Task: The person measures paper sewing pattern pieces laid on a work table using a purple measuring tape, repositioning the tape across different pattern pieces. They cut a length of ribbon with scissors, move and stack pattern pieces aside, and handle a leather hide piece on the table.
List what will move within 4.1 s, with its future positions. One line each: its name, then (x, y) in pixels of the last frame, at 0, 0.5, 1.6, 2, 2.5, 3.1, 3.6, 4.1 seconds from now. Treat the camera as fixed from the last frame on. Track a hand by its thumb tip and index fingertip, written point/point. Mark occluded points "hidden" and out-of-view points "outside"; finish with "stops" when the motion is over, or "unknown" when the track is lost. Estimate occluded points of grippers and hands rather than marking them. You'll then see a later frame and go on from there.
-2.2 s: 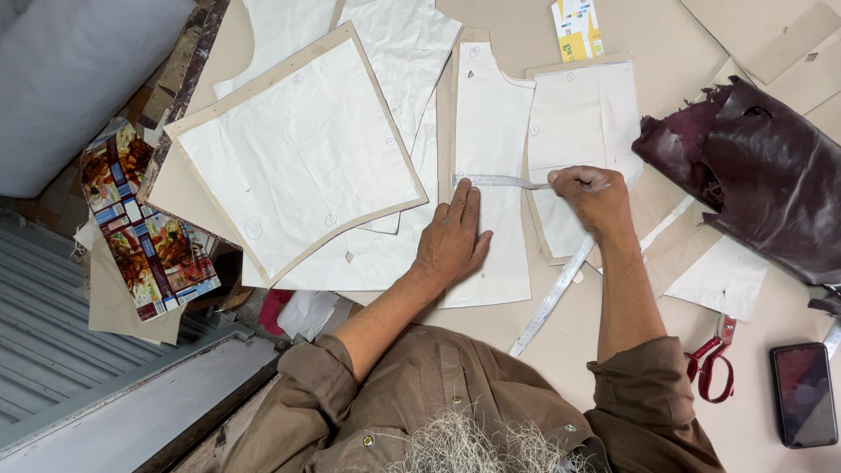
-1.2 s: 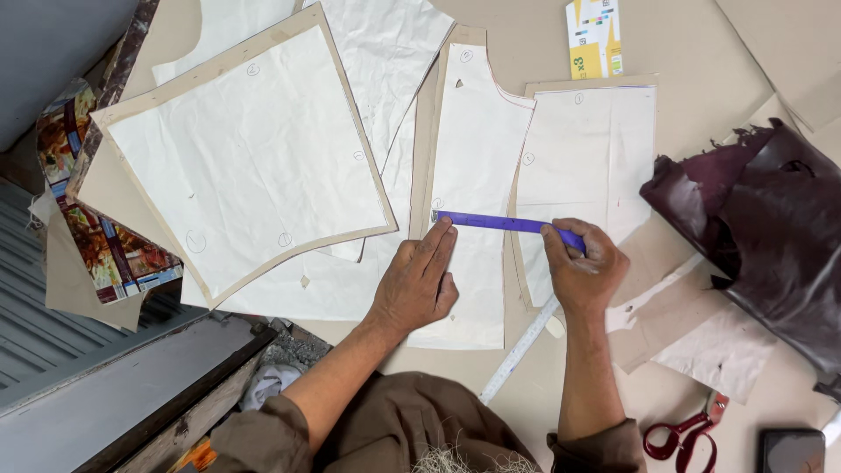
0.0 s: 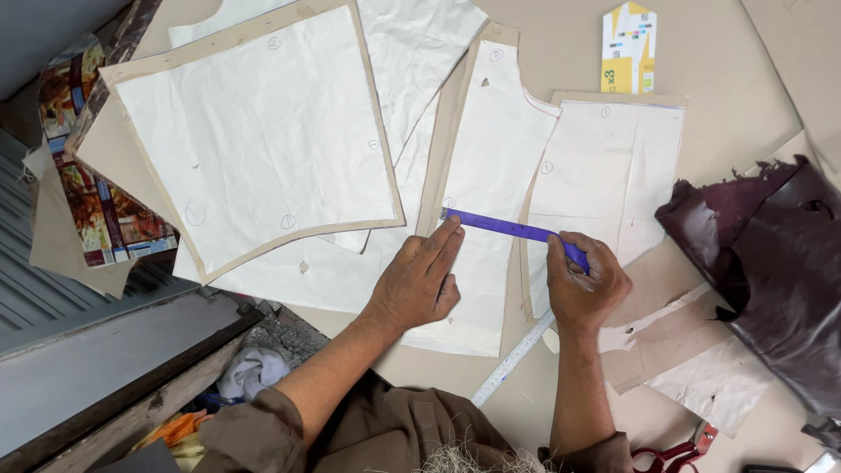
purple and white measuring tape: (539, 234) (564, 227) (271, 161) (266, 164) (274, 169) (282, 174) (369, 182) (369, 180)
left hand: (446, 279)/(457, 229) (462, 272)/(476, 237) (228, 197)/(228, 183) (226, 196)/(218, 172) (234, 200)/(223, 174) (240, 198)/(236, 172) (232, 197)/(228, 171) (230, 196)/(229, 172)
right hand: (555, 238)/(564, 235) (578, 234)/(588, 230) (275, 160)/(284, 156) (271, 163)/(277, 160) (280, 168)/(283, 166) (285, 175)/(287, 171) (454, 194)/(467, 191) (454, 188)/(463, 183)

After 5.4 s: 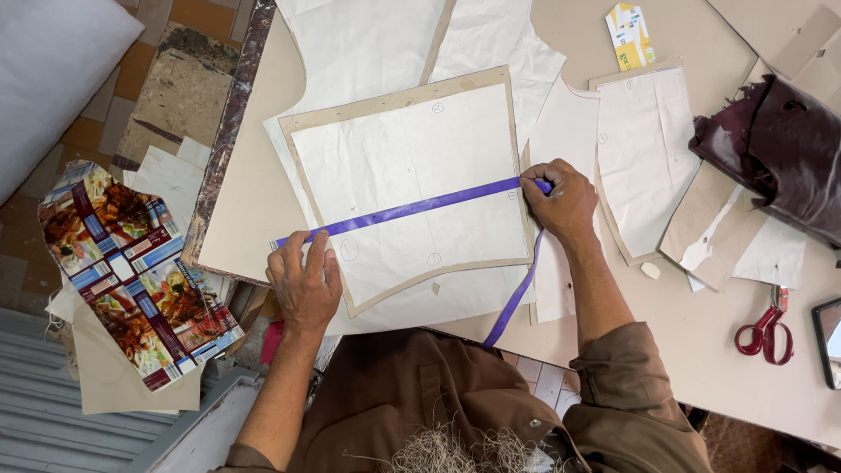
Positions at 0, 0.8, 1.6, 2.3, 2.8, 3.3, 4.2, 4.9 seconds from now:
purple and white measuring tape: (449, 198) (447, 199) (447, 198) (444, 219) (436, 221) (528, 212) stops
left hand: (332, 254)/(324, 233) (341, 255)/(325, 232) (340, 253)/(321, 229) (504, 253)/(511, 241) (513, 240)/(523, 216) (509, 242)/(519, 217) stops
right hand: (524, 182)/(527, 180) (525, 181)/(527, 181) (527, 180)/(530, 178) (533, 208)/(536, 206) (529, 211)/(532, 209) (586, 211)/(592, 205) (586, 214)/(586, 210) (591, 246)/(582, 217)

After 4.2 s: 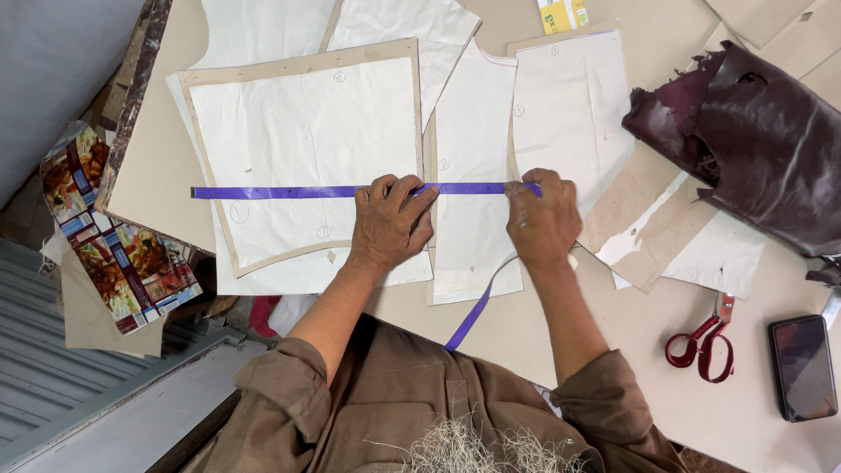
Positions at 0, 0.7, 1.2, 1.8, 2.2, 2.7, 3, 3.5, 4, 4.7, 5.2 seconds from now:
purple and white measuring tape: (447, 188) (449, 188) (448, 188) (451, 189) (477, 197) (490, 204) (493, 202) (463, 193) (445, 192) (422, 224) (469, 322)
squarish white pattern piece with cardboard border: (306, 154) (306, 154) (306, 154) (306, 154) (306, 154) (306, 154) (306, 154) (306, 154) (306, 154) (306, 154) (325, 163)
left hand: (425, 218)/(433, 194) (425, 219)/(434, 192) (426, 219)/(435, 193) (419, 219)/(429, 193) (406, 209)/(415, 190) (398, 197)/(404, 180) (399, 197)/(403, 180) (419, 215)/(429, 190) (434, 211)/(438, 186) (412, 217)/(416, 182) (267, 193)/(231, 171)
right hand: (512, 195)/(512, 190) (519, 231)/(508, 198) (519, 234)/(511, 196) (509, 237)/(511, 195) (480, 218)/(484, 189) (475, 217)/(481, 186) (475, 217)/(479, 185) (491, 232)/(487, 195) (501, 194)/(501, 171) (506, 232)/(505, 223) (450, 214)/(457, 197)

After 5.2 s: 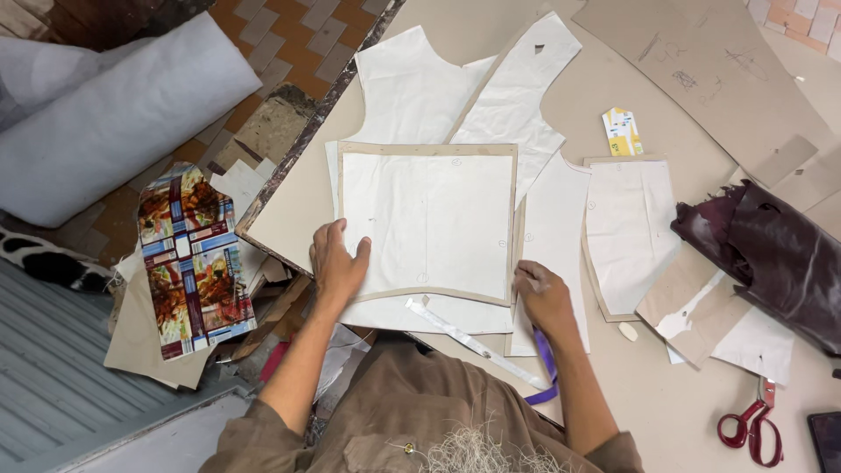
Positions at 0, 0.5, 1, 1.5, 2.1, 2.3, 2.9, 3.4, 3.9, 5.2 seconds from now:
purple and white measuring tape: (541, 374) (581, 366) (581, 366) (581, 366) (581, 366) (581, 366) (558, 372) (554, 345) (576, 368) (441, 248)
squarish white pattern piece with cardboard border: (426, 223) (444, 216) (472, 214) (527, 280) (481, 254) (473, 254) (425, 225) stops
left hand: (368, 240)/(342, 219) (388, 239)/(386, 226) (390, 233)/(362, 242) (445, 215)/(469, 220) (402, 228)/(404, 222) (390, 232)/(392, 224) (380, 235)/(354, 203) (531, 337)/(530, 344) (514, 338)/(507, 338) (342, 229)/(341, 231)
right hand: (521, 279)/(525, 267) (503, 281)/(522, 233) (543, 285)/(552, 271) (602, 312)/(572, 277) (562, 282)/(556, 299) (555, 283)/(548, 293) (562, 305)/(567, 314) (583, 308)/(585, 318) (593, 355)/(609, 335) (473, 255)/(476, 260)

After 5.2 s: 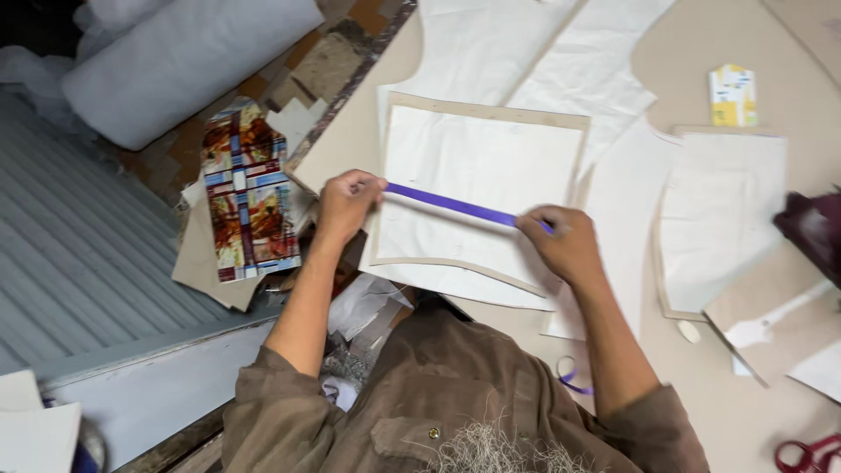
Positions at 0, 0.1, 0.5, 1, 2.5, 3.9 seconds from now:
purple and white measuring tape: (486, 213) (432, 193) (385, 179) (389, 178) (399, 181) (495, 200)
left hand: (386, 180)/(385, 182) (346, 168)/(345, 171) (331, 188)/(323, 166) (392, 214)/(385, 189) (393, 217)/(388, 191) (378, 215)/(382, 188)
right hand: (522, 224)/(524, 230) (471, 201)/(477, 204) (418, 190)/(428, 197) (416, 189)/(430, 199) (434, 191)/(437, 197) (568, 219)/(574, 218)

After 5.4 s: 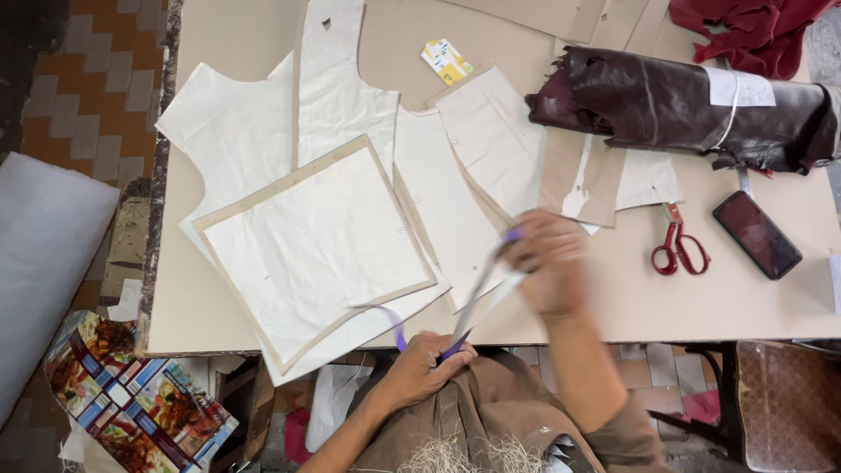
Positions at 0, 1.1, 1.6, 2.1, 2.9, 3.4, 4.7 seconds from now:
purple and white measuring tape: (470, 305) (639, 296) (720, 181) (800, 68) (780, 108) (794, 121) (810, 70)
left hand: (466, 356)/(469, 350) (624, 324)/(624, 313) (451, 323)/(435, 291) (435, 324)/(393, 300) (504, 301)/(493, 278) (493, 305)/(482, 285) (511, 298)/(500, 275)
right hand: (544, 237)/(530, 231) (638, 325)/(618, 284) unknown

